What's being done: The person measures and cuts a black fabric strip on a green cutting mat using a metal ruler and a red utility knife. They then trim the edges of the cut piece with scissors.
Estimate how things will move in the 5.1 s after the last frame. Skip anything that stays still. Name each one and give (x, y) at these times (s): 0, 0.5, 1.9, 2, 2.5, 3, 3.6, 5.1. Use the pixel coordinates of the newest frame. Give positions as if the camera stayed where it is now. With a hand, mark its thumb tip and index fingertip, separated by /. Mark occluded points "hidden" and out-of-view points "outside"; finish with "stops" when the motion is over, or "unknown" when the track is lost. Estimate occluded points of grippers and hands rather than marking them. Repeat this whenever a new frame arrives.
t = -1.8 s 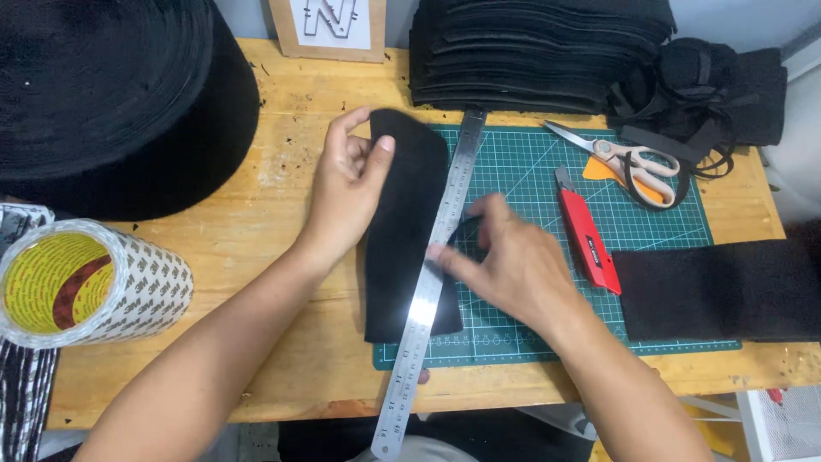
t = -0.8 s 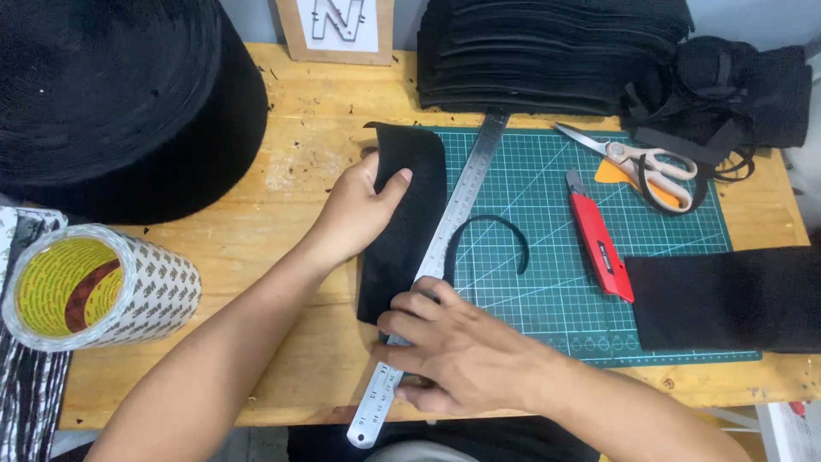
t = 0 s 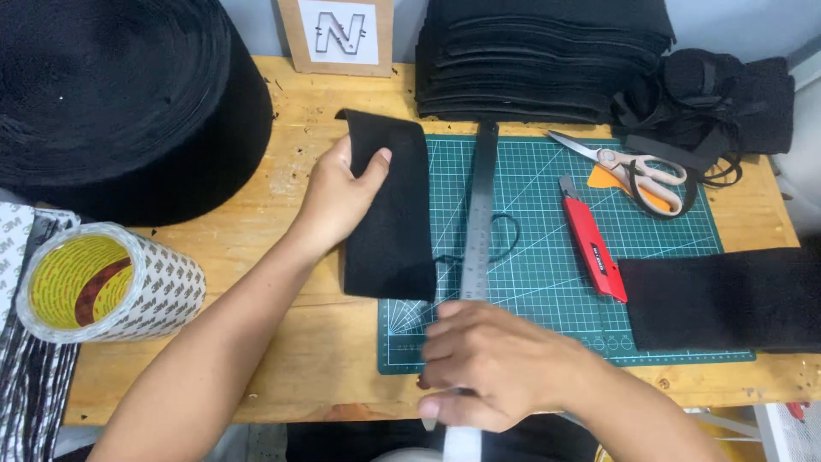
black fabric piece: (389, 208) (375, 179) (423, 190) (420, 188) (419, 185) (420, 186) (419, 184) (388, 151)
metal ruler: (475, 282) (513, 280) stops
beige-handled scissors: (623, 167) (623, 167) (623, 167) (623, 167) (620, 162) (621, 164) (617, 168) (517, 208)
left hand: (384, 151)/(381, 142) (367, 127)/(374, 119) (427, 192)/(429, 168) (425, 192)/(428, 167) (417, 184)/(424, 170) (419, 186)/(427, 167) (418, 183)/(428, 165) (381, 150)/(382, 131)
right hand: (416, 411)/(461, 395) (442, 357)/(496, 368) (519, 191)/(518, 172) (570, 181)/(566, 171) (623, 187)/(642, 175) (625, 180)/(639, 179) (630, 181)/(639, 168) (524, 233)/(487, 217)

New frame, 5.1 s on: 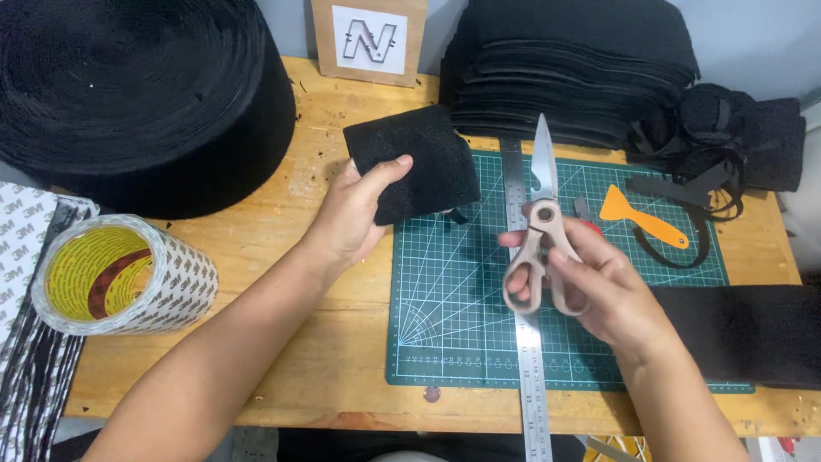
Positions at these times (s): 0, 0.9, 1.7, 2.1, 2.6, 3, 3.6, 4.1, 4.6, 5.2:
black fabric piece: (414, 163) (389, 145) (410, 164) (426, 179) (430, 184) (433, 187) (432, 184) (435, 190) stops
beige-handled scissors: (544, 231) (510, 270) (504, 258) (506, 255) (505, 255) (506, 252) (503, 252) (511, 242) (506, 236) (507, 233)
left hand: (409, 162)/(410, 142) (386, 142)/(385, 120) (408, 161)/(414, 142) (433, 174)/(434, 159) (433, 180)/(434, 162) (440, 183)/(444, 165) (456, 200)/(449, 179) (467, 206)/(463, 202) (460, 203)/(457, 193) (461, 209)/(454, 203)
right hand: (550, 256)/(512, 236) (521, 317)/(499, 262) (512, 309)/(492, 245) (518, 303)/(486, 246) (516, 307)/(484, 245) (502, 299)/(490, 239) (502, 290)/(480, 243) (514, 289)/(487, 240) (510, 286)/(482, 245) (513, 283)/(481, 244)

